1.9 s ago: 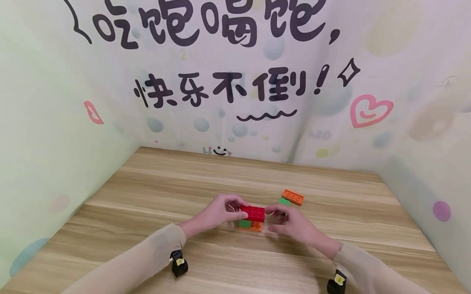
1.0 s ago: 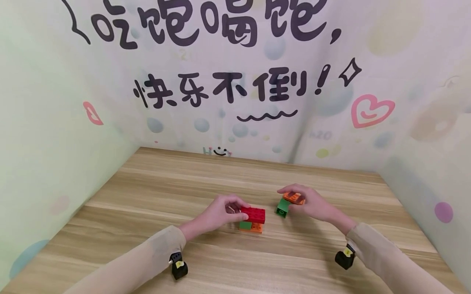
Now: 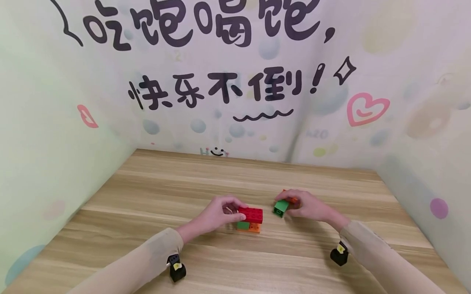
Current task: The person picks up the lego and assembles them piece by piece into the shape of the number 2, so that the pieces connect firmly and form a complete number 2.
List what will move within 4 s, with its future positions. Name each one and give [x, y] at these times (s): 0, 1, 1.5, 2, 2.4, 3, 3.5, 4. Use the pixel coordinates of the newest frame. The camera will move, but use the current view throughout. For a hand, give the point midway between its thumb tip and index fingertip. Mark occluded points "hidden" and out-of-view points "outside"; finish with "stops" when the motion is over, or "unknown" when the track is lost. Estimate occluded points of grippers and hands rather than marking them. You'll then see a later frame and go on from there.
green square lego brick: [280, 208] [281, 211] [281, 208] [282, 206] [283, 203] [283, 203] [283, 200] [281, 198]
right hand: [280, 207] [280, 210] [280, 209] [282, 206] [282, 204] [283, 201] [282, 196] [280, 195]

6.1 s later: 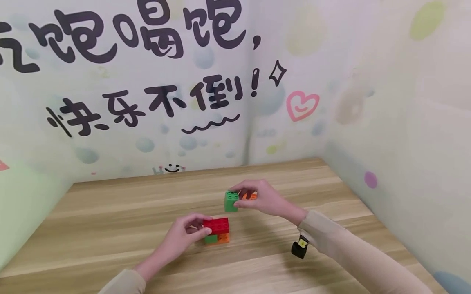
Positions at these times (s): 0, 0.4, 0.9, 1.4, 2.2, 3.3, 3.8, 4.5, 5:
green square lego brick: [232, 202] [228, 202] [226, 205] [225, 205] [223, 213] [222, 215] stops
right hand: [231, 198] [228, 200] [225, 203] [224, 204] [221, 212] stops

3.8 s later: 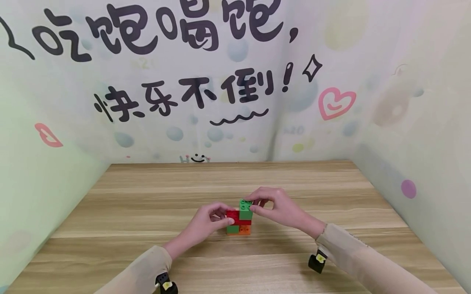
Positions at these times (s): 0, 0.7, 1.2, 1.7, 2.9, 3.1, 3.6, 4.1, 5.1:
right hand: [246, 205] [245, 207] [245, 207] [244, 208] [244, 208] [245, 204] [258, 184] [269, 184] [274, 196]

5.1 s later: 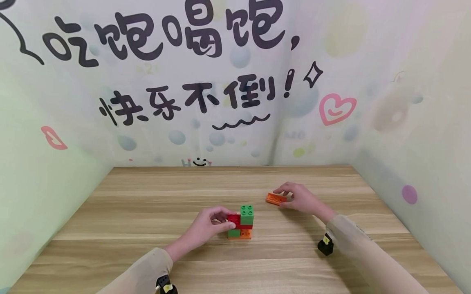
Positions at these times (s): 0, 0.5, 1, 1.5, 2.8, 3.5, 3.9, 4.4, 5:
flat orange lego plate: [277, 198] [277, 200] [276, 198] [277, 195] [277, 194] [267, 184] [257, 185] [248, 189] [244, 197]
right hand: [275, 199] [277, 201] [277, 197] [277, 191] [277, 194] [266, 184] [258, 185] [250, 190] [246, 198]

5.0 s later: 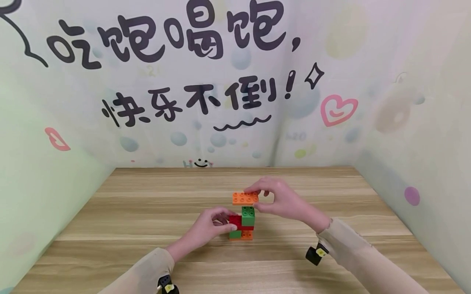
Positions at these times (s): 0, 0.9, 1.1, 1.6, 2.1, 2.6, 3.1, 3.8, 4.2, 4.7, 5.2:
green square lego brick: [248, 216] [248, 216] [248, 216] [248, 216] [248, 216] [248, 216] [248, 213] [248, 204] stops
flat orange lego plate: [245, 198] [242, 209] [242, 209] [242, 209] [242, 210] [241, 210] [241, 200] [242, 193] [241, 191] [242, 190] [242, 195]
red, green and orange lego stack: [241, 228] [241, 228] [241, 228] [241, 228] [241, 228] [241, 228] [241, 226] [240, 222] stops
left hand: [236, 222] [236, 222] [236, 222] [236, 221] [236, 221] [236, 221] [236, 216] [236, 209] [234, 211] [231, 218] [232, 220]
right hand: [247, 199] [244, 209] [245, 210] [247, 208] [247, 210] [246, 210] [251, 210] [248, 204] stops

